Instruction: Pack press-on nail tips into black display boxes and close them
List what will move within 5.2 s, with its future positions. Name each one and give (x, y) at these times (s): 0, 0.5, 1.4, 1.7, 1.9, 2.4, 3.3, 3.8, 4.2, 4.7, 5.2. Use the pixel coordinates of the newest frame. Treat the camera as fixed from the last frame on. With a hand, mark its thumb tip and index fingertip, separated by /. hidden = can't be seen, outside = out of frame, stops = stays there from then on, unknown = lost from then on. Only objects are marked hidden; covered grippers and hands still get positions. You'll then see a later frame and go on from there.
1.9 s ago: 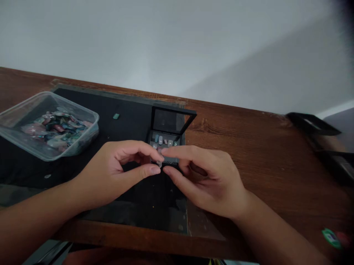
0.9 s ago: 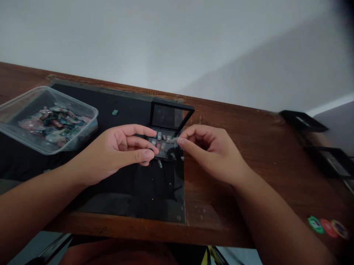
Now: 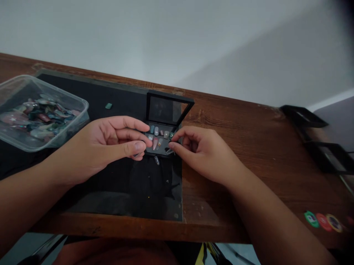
left hand: (152, 147)/(150, 133) (151, 145)/(150, 133) (150, 147)/(148, 133) (150, 144)/(147, 132) (149, 145)/(147, 133) (146, 145)/(145, 132) (146, 151)/(147, 142) (146, 152)/(146, 138) (146, 153)/(145, 139) (143, 146)/(142, 134) (144, 145)/(141, 133)
right hand: (169, 146)/(172, 146) (173, 152)/(171, 152) (176, 151)/(169, 152) (172, 153)/(164, 150) (170, 152)/(163, 149) (167, 146)/(164, 146) (167, 148)/(165, 145) (169, 149)/(163, 145) (171, 150)/(166, 146) (178, 149)/(169, 151) (174, 147)/(168, 145)

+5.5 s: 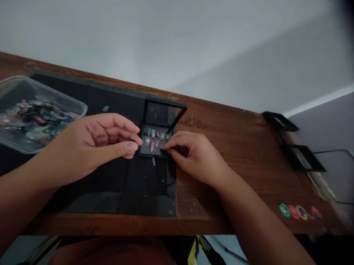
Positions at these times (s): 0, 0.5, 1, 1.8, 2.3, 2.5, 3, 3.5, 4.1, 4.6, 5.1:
small dark glossy nail tip: (153, 161) (153, 161) (154, 164) (154, 171) (153, 174) (153, 168) (152, 168) (154, 177) (167, 147) (164, 153) hidden
left hand: (140, 144)/(137, 135) (140, 145)/(139, 136) (141, 144)/(139, 135) (140, 143)/(138, 133) (139, 145)/(138, 133) (138, 143)/(138, 133) (140, 144)/(138, 133) (139, 143)/(138, 132) (138, 143)/(137, 131) (127, 133)/(126, 122) (126, 133)/(125, 122)
right hand: (171, 149)/(162, 150) (169, 148)/(161, 149) (157, 165)/(151, 163) (155, 172)/(155, 170) (158, 173)/(156, 174) (159, 175)/(156, 178) (153, 170)/(151, 169) (156, 175)/(159, 179) (173, 148)/(166, 149) (169, 153)/(163, 155) (173, 153)/(161, 155)

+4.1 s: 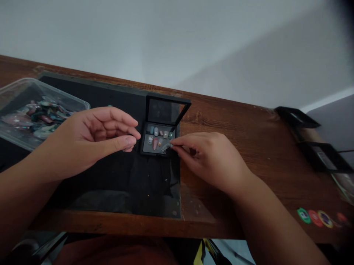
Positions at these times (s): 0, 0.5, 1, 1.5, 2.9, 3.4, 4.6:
left hand: (140, 140)/(138, 128) (128, 131)/(127, 120) (128, 131)/(126, 120) (126, 130)/(125, 119) (130, 133)/(127, 120) (133, 139)/(132, 127) (129, 135)/(130, 120)
right hand: (176, 147)/(169, 147) (172, 151)/(167, 153) (176, 151)/(164, 154) (182, 147)/(164, 147) (177, 152)/(177, 155) (175, 151)/(170, 146) (182, 122)/(182, 125)

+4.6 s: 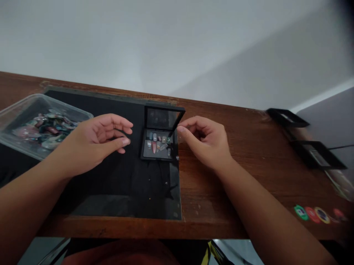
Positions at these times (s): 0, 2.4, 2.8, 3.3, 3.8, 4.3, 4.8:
black hinged display box: (159, 137) (154, 146) (156, 150) (157, 152) (159, 151) (158, 151) (156, 148)
long gray nail tip: (163, 147) (163, 147) hidden hidden hidden hidden (159, 154)
left hand: (130, 142)/(131, 129) (56, 124)/(55, 127) (45, 124)/(58, 106) (149, 162)/(152, 127) (155, 160)/(138, 113) (154, 169)/(144, 118) (151, 169)/(147, 122)
right hand: (178, 128)/(178, 131) (178, 127)/(180, 125) (178, 154)/(179, 155) (181, 166)/(179, 166) (166, 173)/(165, 128) (167, 173)/(164, 130) (167, 169)/(164, 117)

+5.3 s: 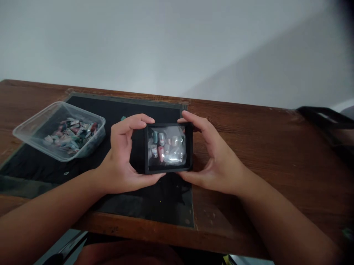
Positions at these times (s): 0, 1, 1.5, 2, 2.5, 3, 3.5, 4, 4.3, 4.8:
black hinged display box: (168, 148) (170, 155) (164, 157) (162, 153) (162, 150) (163, 151) (162, 152) (162, 151) (168, 164) (168, 171)
long gray nail tip: (173, 155) (175, 156) (171, 160) (168, 156) (167, 155) (167, 155) (167, 155) (167, 154) (171, 170) (173, 175)
small dark glossy nail tip: hidden hidden (179, 166) (177, 164) hidden hidden hidden hidden hidden (184, 187)
left hand: (162, 168)/(150, 126) (165, 185)/(156, 138) (162, 194)/(157, 124) (163, 183)/(150, 111) (160, 166)/(164, 132) (158, 168)/(163, 140) (158, 169)/(161, 148) (159, 170)/(161, 144) (161, 179)/(165, 157) (162, 190)/(167, 162)
right hand: (177, 168)/(179, 112) (178, 165)/(179, 124) (170, 184)/(173, 127) (168, 180)/(172, 124) (171, 170)/(170, 124) (171, 173)/(169, 125) (169, 176)/(170, 124) (167, 184)/(180, 111) (180, 175)/(170, 127) (191, 214)/(167, 131)

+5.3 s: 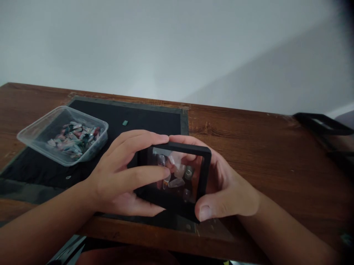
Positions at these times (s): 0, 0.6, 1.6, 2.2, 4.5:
black hinged display box: (173, 179) (171, 176) (166, 166) (160, 159) (1, 126)
long gray nail tip: (176, 183) (175, 180) (172, 171) (167, 163) hidden
left hand: (165, 198)/(166, 173) (165, 191)/(165, 166) (163, 183)/(164, 162) (163, 175)/(167, 133) (16, 122)/outside
right hand: (194, 229)/(171, 140) (192, 222)/(176, 140) (187, 194)/(174, 147) (180, 180)/(178, 141) (187, 138)/(178, 147)

